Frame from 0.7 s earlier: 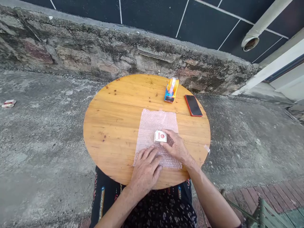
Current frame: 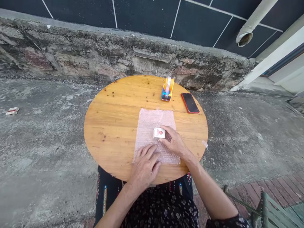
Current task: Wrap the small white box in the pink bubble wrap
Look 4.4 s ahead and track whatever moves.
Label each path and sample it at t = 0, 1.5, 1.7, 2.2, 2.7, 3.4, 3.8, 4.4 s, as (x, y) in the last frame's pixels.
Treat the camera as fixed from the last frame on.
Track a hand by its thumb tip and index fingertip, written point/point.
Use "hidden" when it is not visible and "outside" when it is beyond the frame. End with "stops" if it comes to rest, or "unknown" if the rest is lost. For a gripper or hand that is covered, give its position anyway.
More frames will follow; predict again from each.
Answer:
pink bubble wrap sheet: (157, 135) (157, 135) (157, 135) (157, 135) (157, 135) (157, 133) (158, 128) (158, 125)
left hand: (158, 161)/(162, 155) (135, 144)/(137, 147) (136, 144)/(137, 145) (149, 165)/(153, 161) (148, 164)/(149, 165) (151, 152)/(150, 156) (159, 151)/(158, 140) (150, 131)/(150, 134)
right hand: (161, 139)/(160, 126) (180, 144)/(179, 140) (181, 143)/(179, 139) (180, 144)/(179, 139) (181, 144)/(179, 139) (169, 164)/(169, 149) (172, 145)/(169, 145) (170, 130)/(169, 131)

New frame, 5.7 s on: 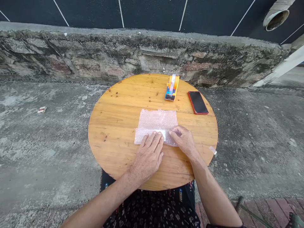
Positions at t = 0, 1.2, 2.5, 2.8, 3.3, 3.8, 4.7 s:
pink bubble wrap sheet: (158, 127) (159, 126) (157, 139) stops
left hand: (162, 151)/(164, 137) (152, 136)/(153, 125) (150, 161)/(154, 161) stops
right hand: (171, 132)/(171, 133) (166, 140)/(166, 128) (164, 138)/(157, 128) (163, 138)/(156, 129) (162, 139)/(155, 130) (163, 139)/(156, 127) (161, 140)/(157, 129)

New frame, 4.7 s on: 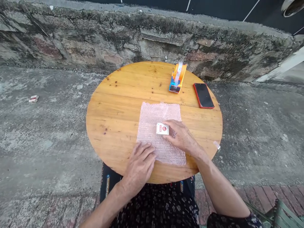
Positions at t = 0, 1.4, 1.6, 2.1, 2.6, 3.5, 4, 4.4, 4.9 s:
pink bubble wrap sheet: (161, 132) (163, 118) (163, 118) (162, 119) (163, 120) (160, 118) (163, 117) (168, 117) (169, 117)
left hand: (153, 157)/(158, 157) (159, 124)/(159, 125) (159, 123)/(160, 124) (138, 142)/(136, 139) (145, 128)/(145, 131) (154, 129)/(151, 130) (155, 127)/(156, 127) (162, 126)/(160, 127) (162, 131)/(166, 133)
right hand: (166, 134)/(161, 123) (170, 135)/(165, 132) (166, 135)/(161, 130) (166, 135)/(159, 129) (166, 134)/(160, 130) (165, 132)/(158, 130) (165, 131)/(158, 130) (168, 131)/(159, 118) (169, 132)/(159, 116)

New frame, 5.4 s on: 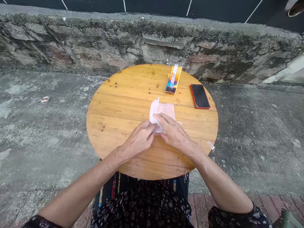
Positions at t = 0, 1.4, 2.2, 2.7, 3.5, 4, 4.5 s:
pink bubble wrap sheet: (162, 117) (162, 119) (164, 124) (162, 122) (164, 123) stops
left hand: (151, 132)/(158, 127) (154, 135)/(158, 134) (154, 134)/(153, 138) (150, 138)/(158, 137) stops
right hand: (163, 130)/(152, 115) (163, 138)/(159, 118) (173, 134)/(173, 127) (165, 136)/(162, 136) (175, 132)/(178, 134) (175, 135)/(177, 137) (178, 130)/(179, 129)

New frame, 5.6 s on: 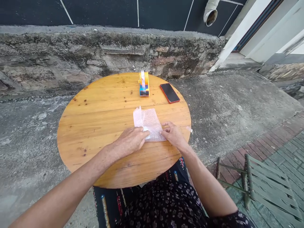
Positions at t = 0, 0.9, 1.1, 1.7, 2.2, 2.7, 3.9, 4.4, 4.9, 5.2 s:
pink bubble wrap sheet: (148, 125) (147, 124) (146, 124) (144, 123) stops
left hand: (143, 137)/(145, 139) (144, 137)/(147, 139) (144, 136)/(150, 134) (143, 138)/(146, 141) (140, 140)/(145, 139) (141, 140)/(146, 139) (142, 135)/(144, 136) stops
right hand: (160, 132)/(161, 127) (154, 130)/(156, 120) (152, 128)/(156, 119) (147, 129)/(150, 119) (147, 130)/(147, 120) (149, 133)/(145, 123) (151, 133)/(146, 123) (151, 120)/(144, 119) (146, 121)/(144, 125) (144, 122)/(141, 126)

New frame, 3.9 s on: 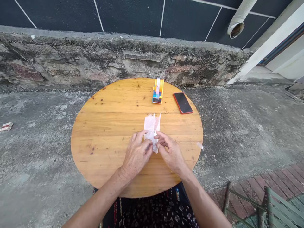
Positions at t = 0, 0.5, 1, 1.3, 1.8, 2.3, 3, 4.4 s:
right hand: (160, 144)/(156, 132) (161, 129)/(154, 127) (156, 129)/(153, 133) (154, 131)/(150, 134) (154, 131)/(149, 130) (155, 130)/(151, 128) (155, 131)/(150, 132) (155, 118)/(150, 114)

